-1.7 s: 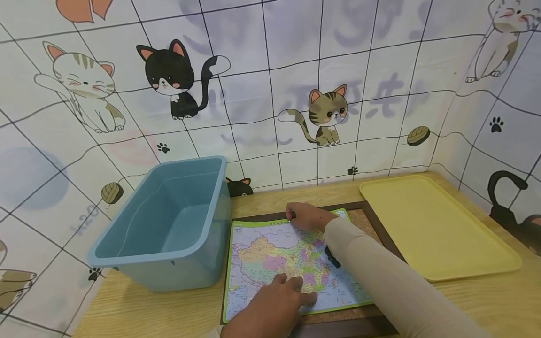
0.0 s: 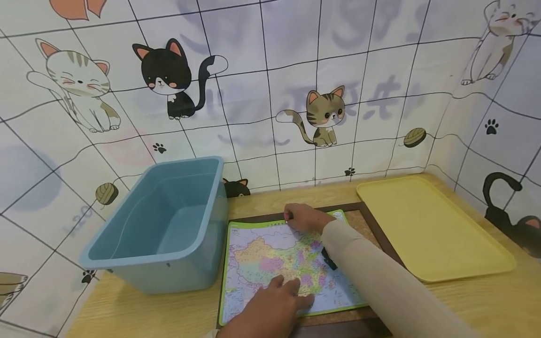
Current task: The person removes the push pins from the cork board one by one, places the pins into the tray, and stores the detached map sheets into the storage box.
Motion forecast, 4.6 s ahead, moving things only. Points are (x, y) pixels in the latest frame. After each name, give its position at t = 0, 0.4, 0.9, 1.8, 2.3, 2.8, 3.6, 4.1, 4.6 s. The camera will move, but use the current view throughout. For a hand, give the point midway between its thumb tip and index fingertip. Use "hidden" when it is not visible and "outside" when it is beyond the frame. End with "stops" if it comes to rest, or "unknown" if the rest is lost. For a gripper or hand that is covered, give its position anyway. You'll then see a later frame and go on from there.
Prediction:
small push pin: (286, 222) (286, 221) (287, 222) (294, 220) (300, 222) (321, 224) (365, 224) (378, 222) (388, 225)
right hand: (290, 222) (291, 222) (292, 222) (297, 222) (305, 224) (326, 226) (369, 228) (382, 225) (392, 226)

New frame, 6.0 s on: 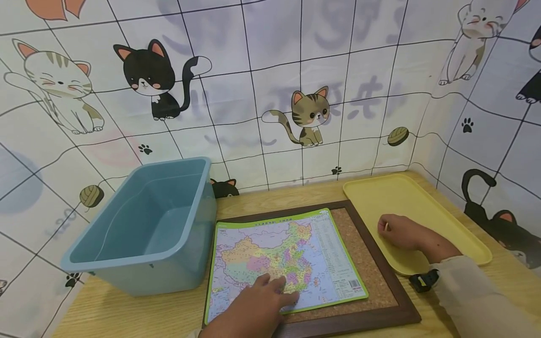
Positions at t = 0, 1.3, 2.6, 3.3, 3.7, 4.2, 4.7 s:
right hand: (383, 233) (383, 234) (376, 220) (365, 220) (359, 223) (352, 227) (350, 231)

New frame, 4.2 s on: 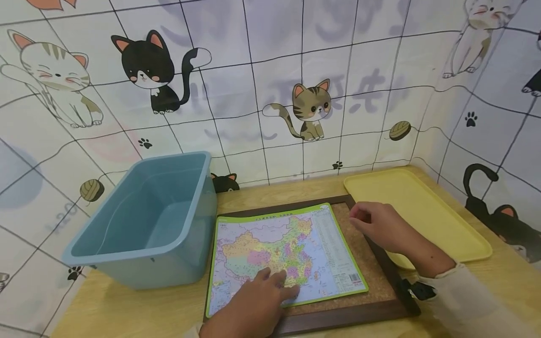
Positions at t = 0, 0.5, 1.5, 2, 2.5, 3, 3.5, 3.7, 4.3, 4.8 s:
right hand: (353, 222) (351, 227) (348, 240) (349, 246) (346, 245) (344, 241) (342, 239) (343, 238) (344, 235) (343, 230)

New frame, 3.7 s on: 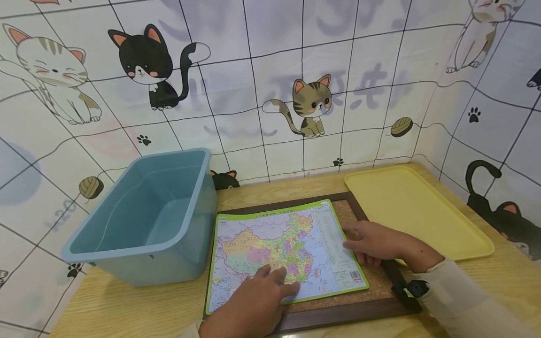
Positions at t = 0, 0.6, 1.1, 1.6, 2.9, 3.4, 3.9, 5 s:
green-bordered map sheet: (281, 252) (281, 251) (282, 251) (282, 251) (281, 252) (280, 252) (289, 246) (296, 173)
left hand: (298, 299) (298, 300) (298, 299) (298, 299) (266, 255) (235, 245) (224, 241) (222, 242)
right hand: (344, 236) (345, 233) (344, 227) (342, 224) (343, 217) (343, 224) (348, 211) (373, 151)

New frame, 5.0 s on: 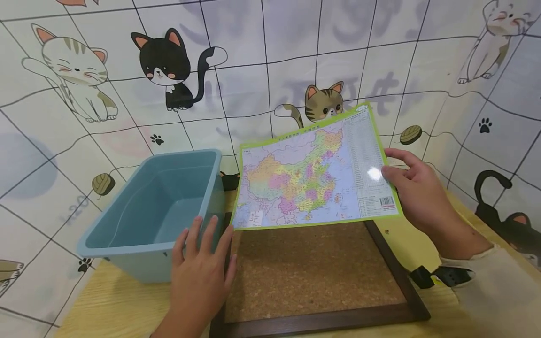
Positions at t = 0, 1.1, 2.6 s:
green-bordered map sheet: (311, 177) (249, 151) (194, 186)
left hand: (235, 242) (236, 249) (237, 254)
right hand: (386, 157) (319, 127) (229, 151)

